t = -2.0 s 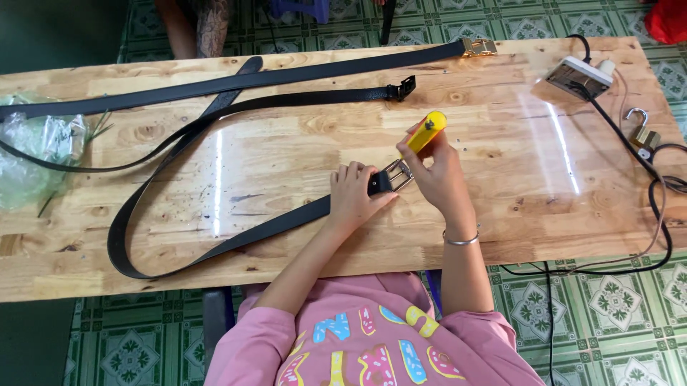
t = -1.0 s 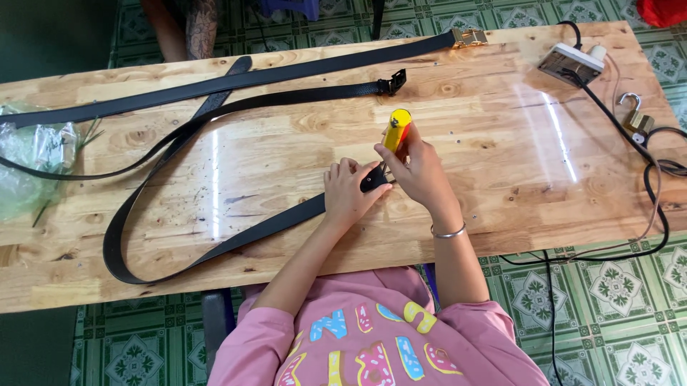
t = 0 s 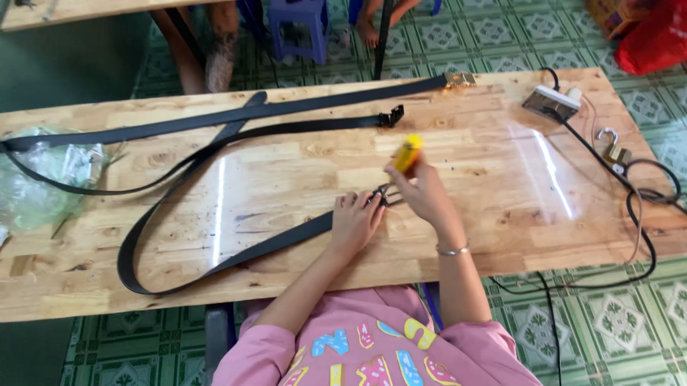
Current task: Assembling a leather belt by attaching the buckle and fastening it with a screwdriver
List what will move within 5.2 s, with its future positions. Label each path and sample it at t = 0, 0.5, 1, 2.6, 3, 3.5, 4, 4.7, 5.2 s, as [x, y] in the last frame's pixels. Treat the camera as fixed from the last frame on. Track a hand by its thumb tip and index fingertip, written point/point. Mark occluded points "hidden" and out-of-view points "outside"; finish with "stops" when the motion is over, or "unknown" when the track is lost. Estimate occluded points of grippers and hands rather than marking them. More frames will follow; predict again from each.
yellow and red screwdriver: [405, 158] [465, 155] [490, 159] [396, 134] [422, 142] [445, 140] [438, 146] stops
narrow black leather belt strap: [209, 149] [209, 149] [209, 149] [209, 149] [219, 141] [231, 133] [209, 135] stops
black belt buckle: [392, 116] [392, 116] [392, 116] [392, 116] [392, 115] [392, 150] [384, 164] stops
left hand: [385, 208]/[380, 196] [385, 209]/[382, 200] [382, 212]/[380, 207] [359, 350]/[400, 346] [364, 147]/[370, 120] [381, 156]/[380, 139] [376, 170]/[373, 155] stops
right hand: [389, 169]/[397, 162] [447, 152]/[458, 144] [469, 152]/[483, 145] [390, 130]/[388, 122] [416, 132]/[417, 127] [456, 129]/[466, 133] [455, 132]/[463, 133] [442, 125]/[442, 143] [443, 136]/[448, 135]

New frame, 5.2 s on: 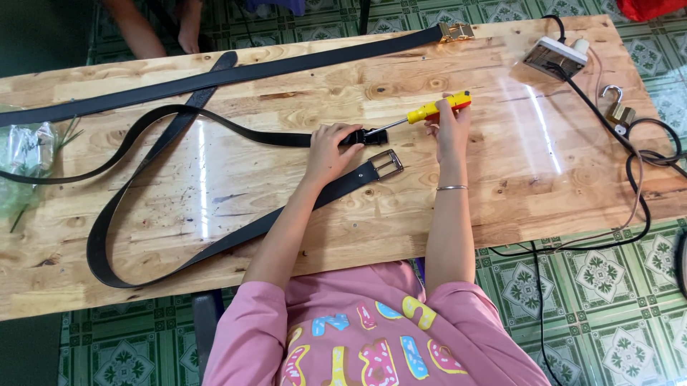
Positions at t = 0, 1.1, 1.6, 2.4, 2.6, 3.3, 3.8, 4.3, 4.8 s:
narrow black leather belt strap: [165, 109] [160, 112] [160, 112] [157, 112] [155, 114] stops
right hand: [438, 101]/[443, 99] [434, 99]/[433, 116] [437, 102]/[432, 115] [439, 103]/[430, 117] [438, 103]/[431, 116] [437, 103]/[430, 117] [436, 103]/[430, 116] [437, 103]/[433, 117] [444, 100]/[437, 115]

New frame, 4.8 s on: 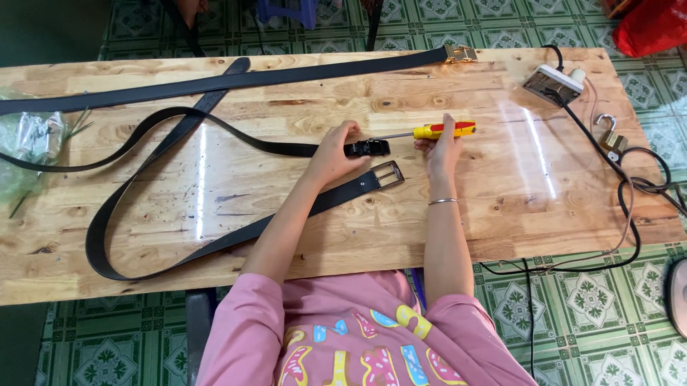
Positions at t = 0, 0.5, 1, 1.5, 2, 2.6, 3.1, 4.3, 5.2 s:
yellow and red screwdriver: [433, 131] [427, 135] [422, 139] [422, 118] [428, 116] [428, 113] [429, 112] [410, 149] [391, 148]
narrow black leather belt strap: [165, 113] [168, 115] [173, 114] [173, 115] [174, 122] [181, 121] [182, 121] [180, 127] [180, 127]
black belt buckle: [372, 148] [375, 151] [380, 145] [381, 148] [385, 132] [395, 125] stops
left hand: [368, 160]/[358, 130] [361, 159]/[358, 142] [365, 152]/[359, 139] [366, 155]/[359, 142] [372, 139]/[372, 122] [379, 140]/[368, 123] [382, 138]/[378, 123] [362, 179]/[347, 165] [356, 171]/[341, 160]
right hand: [447, 115]/[439, 129] [436, 117]/[435, 117] [425, 122]/[428, 120] [413, 116]/[420, 107] [420, 114]/[428, 106] [420, 111]/[427, 106] [420, 110]/[427, 105] [415, 151]/[433, 124] [386, 145]/[413, 121]

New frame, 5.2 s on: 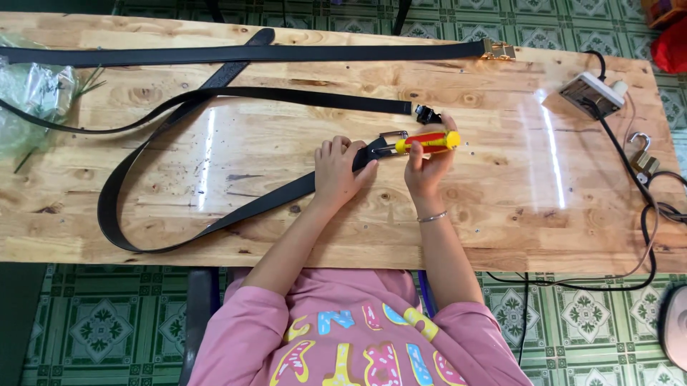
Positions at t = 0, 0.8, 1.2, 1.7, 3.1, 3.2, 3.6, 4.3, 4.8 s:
yellow and red screwdriver: [419, 144] [410, 112] [403, 111] [423, 111] [403, 117] [408, 110] [409, 113] stops
left hand: [376, 162]/[362, 149] [375, 163]/[362, 147] [375, 163]/[362, 148] [374, 164]/[362, 147] [374, 163]/[362, 148] [375, 168]/[364, 147] [376, 166]/[375, 146] stops
right hand: [415, 140]/[447, 117] [391, 130]/[418, 112] [382, 134]/[403, 112] [403, 129]/[420, 111] [380, 133]/[406, 123] [388, 130]/[406, 118] [386, 132]/[409, 109] [382, 131]/[404, 112] [381, 133]/[397, 117]

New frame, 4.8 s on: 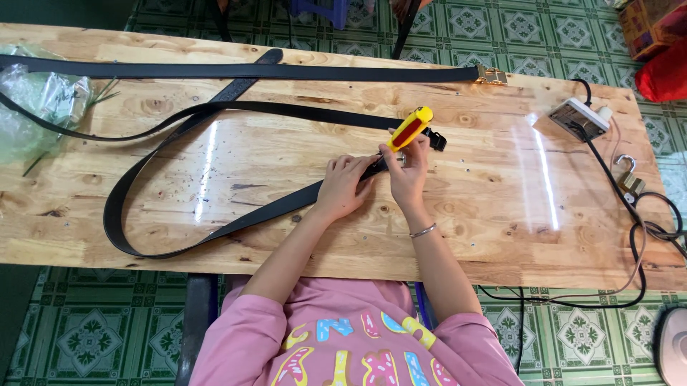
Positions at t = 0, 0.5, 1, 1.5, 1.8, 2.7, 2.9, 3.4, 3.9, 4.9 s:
yellow and red screwdriver: [407, 132] [415, 146] [416, 136] [403, 137] [400, 131] [407, 122] [406, 145] [424, 145] [426, 145] [433, 138]
black belt with silver pin buckle: [255, 217] [255, 216] [256, 216] [254, 216] [255, 215] [260, 206] [258, 202] [254, 202] [254, 202] [272, 211]
left hand: [371, 181]/[378, 157] [370, 179]/[376, 159] [369, 179]/[375, 161] [370, 178]/[374, 160] [368, 179]/[374, 160] [433, 359]/[453, 360] [428, 357]/[454, 362] [418, 361]/[452, 363] [411, 346]/[445, 363] [423, 353]/[450, 370]
right hand: [382, 147]/[397, 132] [379, 146]/[387, 135] [386, 146]/[409, 126] [379, 148]/[401, 126] [380, 148]/[394, 136] [384, 146]/[402, 128] [377, 146]/[389, 134] [401, 139]/[418, 129] [406, 142]/[419, 134] [412, 144]/[421, 131]

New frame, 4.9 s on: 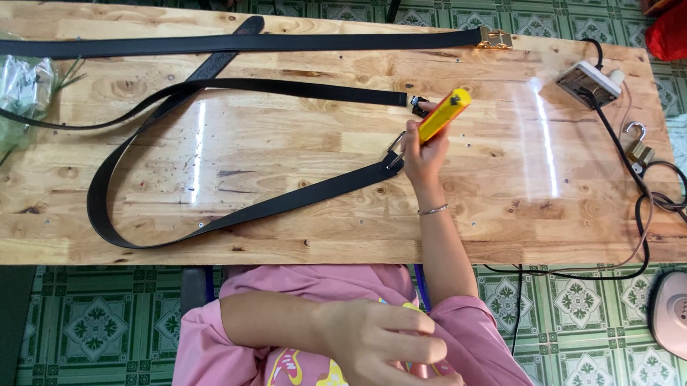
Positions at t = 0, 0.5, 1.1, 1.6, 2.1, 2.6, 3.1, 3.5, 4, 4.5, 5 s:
yellow and red screwdriver: [436, 120] [437, 124] [434, 105] [418, 106] [396, 79] [396, 79] [407, 72] [402, 66] [391, 32] [446, 99] [442, 107]
black belt with silver pin buckle: [258, 209] [261, 213] [260, 200] [257, 199] [257, 197] [258, 199] [257, 202] [254, 200] [250, 203] [264, 200] [268, 197]
left hand: [427, 358]/[455, 374] [388, 187]/[374, 160] [393, 163]/[384, 144] [391, 163]/[381, 145] [382, 160]/[386, 139] [380, 161]/[386, 138] [388, 157]/[385, 130] [386, 156]/[378, 137] stops
right hand: [412, 121]/[421, 107] [408, 121]/[418, 108] [403, 120]/[420, 104] [394, 122]/[418, 104] [371, 123]/[361, 116] [370, 123]/[367, 113] [400, 82]/[420, 56] [399, 78]/[419, 75] [395, 33]/[388, 50] [418, 114]/[423, 99] [412, 121]/[415, 108]

